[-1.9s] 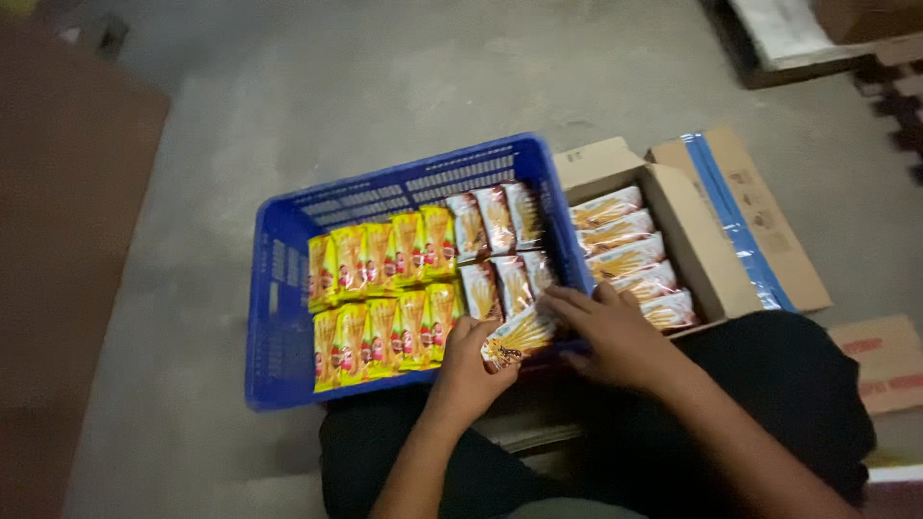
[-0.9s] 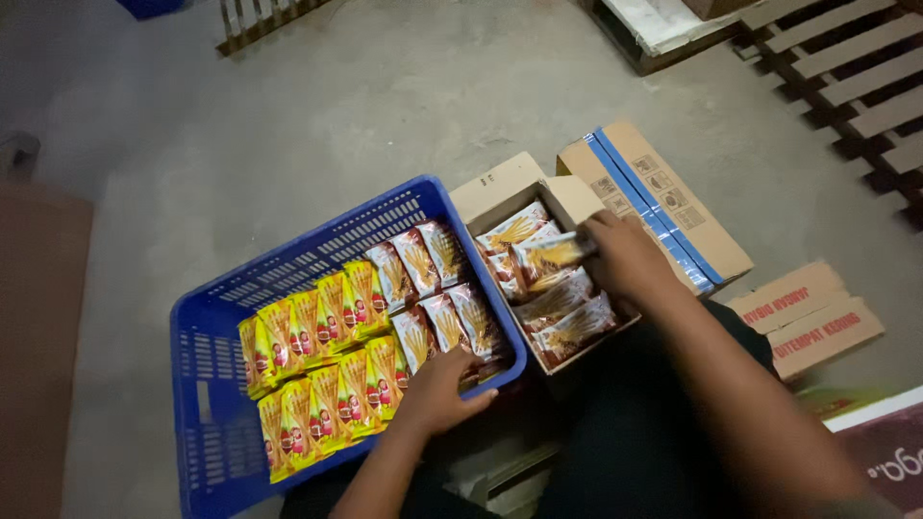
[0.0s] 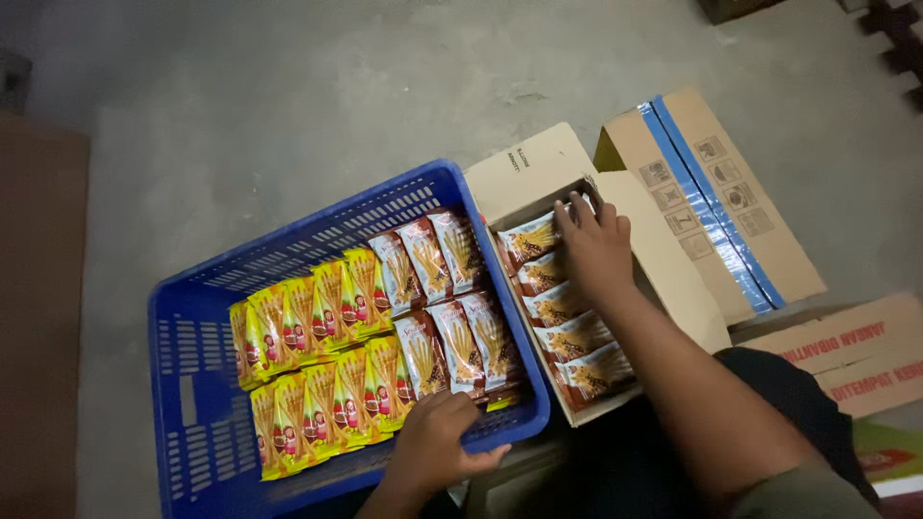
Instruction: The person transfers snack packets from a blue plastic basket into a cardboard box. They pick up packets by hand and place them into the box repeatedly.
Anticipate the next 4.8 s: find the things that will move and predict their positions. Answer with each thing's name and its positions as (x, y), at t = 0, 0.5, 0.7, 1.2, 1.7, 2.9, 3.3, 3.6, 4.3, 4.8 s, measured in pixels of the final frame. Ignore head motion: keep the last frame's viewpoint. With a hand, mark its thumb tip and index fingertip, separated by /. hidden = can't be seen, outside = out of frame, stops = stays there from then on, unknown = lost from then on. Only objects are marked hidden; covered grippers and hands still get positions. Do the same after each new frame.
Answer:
white and brown snack packet: (397, 271) (397, 271) (397, 271) (397, 271) (397, 271) (381, 263) (360, 273) (339, 331) (439, 402) (506, 419)
left hand: (504, 446)/(474, 430) (504, 444)/(467, 440) (502, 444)/(469, 440) (505, 454)/(482, 429) (448, 401)/(448, 398) (404, 298)/(364, 288) (378, 306)/(342, 295) (351, 366)/(324, 359) (434, 456)/(409, 418) (510, 455)/(492, 407)
right hand: (585, 243)/(562, 203) (506, 262)/(568, 209) (503, 268)/(564, 210) (526, 268)/(526, 258) (519, 284)/(521, 282) (522, 284)/(522, 286) (514, 285)/(515, 293) (517, 282)/(519, 278) (498, 370)/(480, 339) (545, 434)/(505, 387)

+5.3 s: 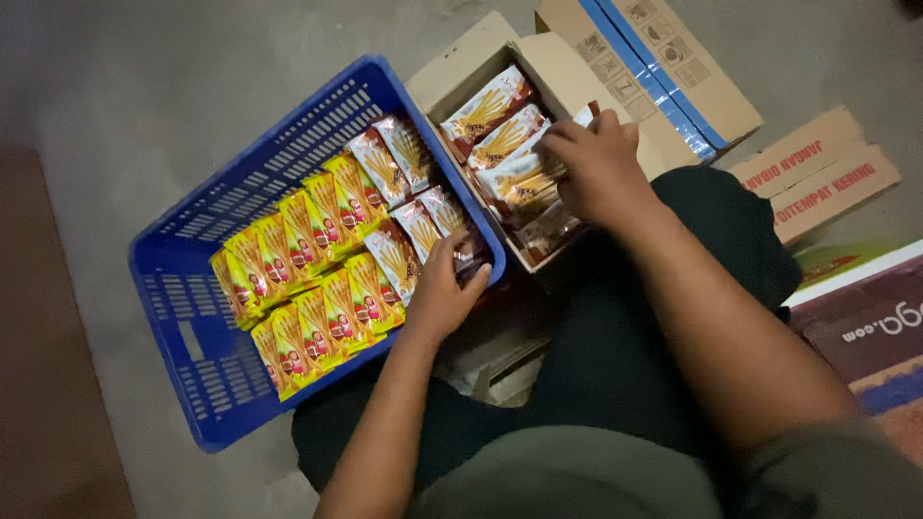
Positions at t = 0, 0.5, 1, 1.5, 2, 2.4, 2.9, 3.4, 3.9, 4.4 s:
white and brown snack packet: (531, 173) (498, 122) (496, 145) (496, 142) (496, 140) stops
white and brown snack packet: (394, 258) (394, 258) (394, 258) (394, 258) (394, 258) (394, 258) (394, 258) (391, 261) (393, 268) (338, 276)
left hand: (487, 264)/(467, 232) (480, 261)/(483, 266) (484, 255)/(481, 271) (483, 253)/(478, 269) (481, 256)/(475, 264) (451, 255)/(456, 257) (389, 280)/(358, 286) (409, 265)/(365, 262) (404, 296)/(360, 280) (348, 313)/(323, 290)
right hand: (567, 183)/(550, 153) (535, 123)/(515, 108) (528, 148)/(494, 124) (475, 163)/(511, 105) (470, 166)/(505, 109) (476, 176)/(482, 165) (468, 188)/(477, 183) stops

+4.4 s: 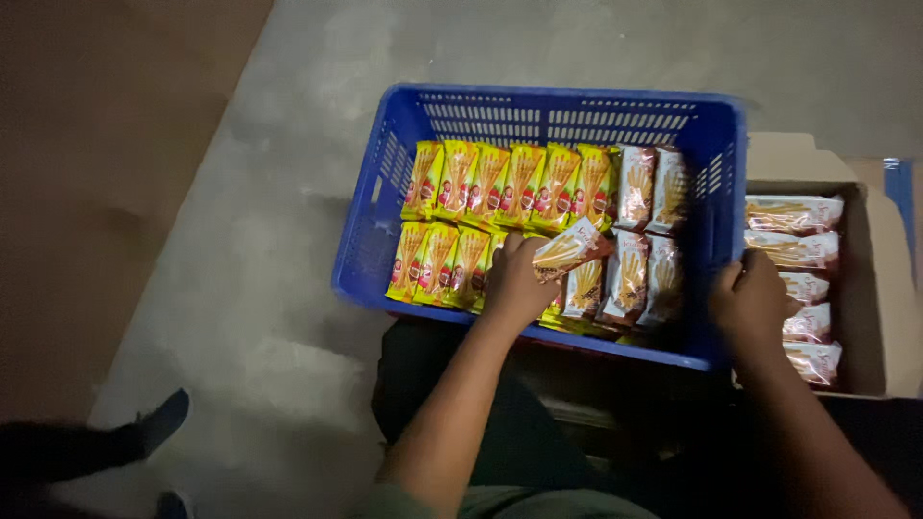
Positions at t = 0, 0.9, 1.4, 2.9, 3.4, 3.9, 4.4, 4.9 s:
white and brown snack packet: (571, 249) (655, 348) (836, 259) (795, 287) stops
white and brown snack packet: (583, 288) (583, 288) (583, 288) (583, 288) (583, 288) (588, 272) (583, 263) (568, 249)
left hand: (552, 284)/(545, 249) (663, 388)/(645, 303) (596, 316)/(585, 304) (584, 306)/(570, 309) (579, 292)/(571, 285) (602, 273)/(562, 245) (587, 295)/(550, 251) (559, 277)/(537, 251)
right hand: (736, 266)/(736, 276) (686, 382)/(674, 330) (877, 290)/(888, 269) (731, 297)/(743, 280) (709, 327)/(735, 295) (720, 337)/(744, 314) (721, 339)/(743, 316) (718, 330)/(738, 315)

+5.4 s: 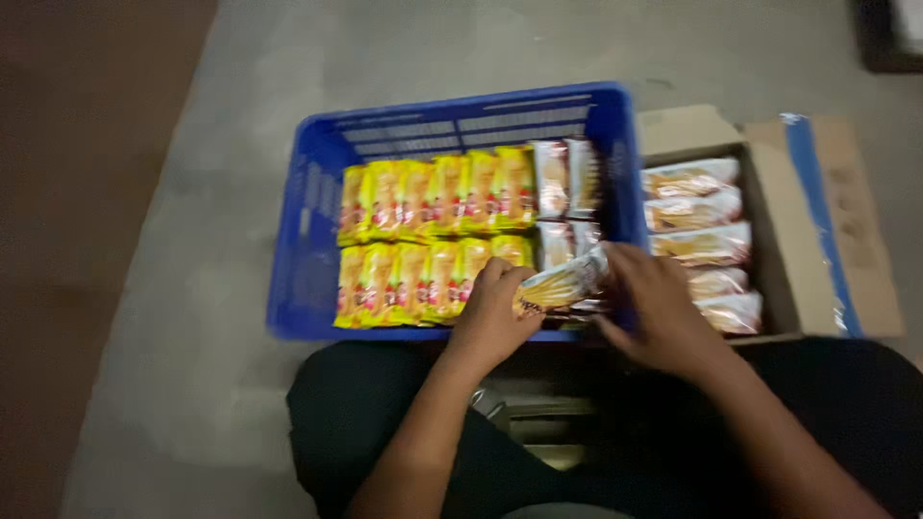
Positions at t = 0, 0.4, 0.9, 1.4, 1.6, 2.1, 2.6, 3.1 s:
white and brown snack packet: (562, 283) (614, 318) (724, 284) (698, 288) (715, 289) (708, 283) (718, 274) (718, 274)
left hand: (537, 317)/(534, 275) (613, 345)/(607, 298) (597, 319)/(596, 301) (590, 321)/(593, 311) (593, 320)/(594, 310) (594, 315)/(592, 309) (590, 319)/(586, 307) (544, 231)/(539, 233)
right hand: (603, 325)/(604, 252) (643, 336)/(625, 294) (757, 306)/(750, 260) (705, 301)/(717, 263) (665, 285)/(726, 247) (660, 281)/(718, 251) (675, 255)/(690, 233) (606, 233)/(600, 224)

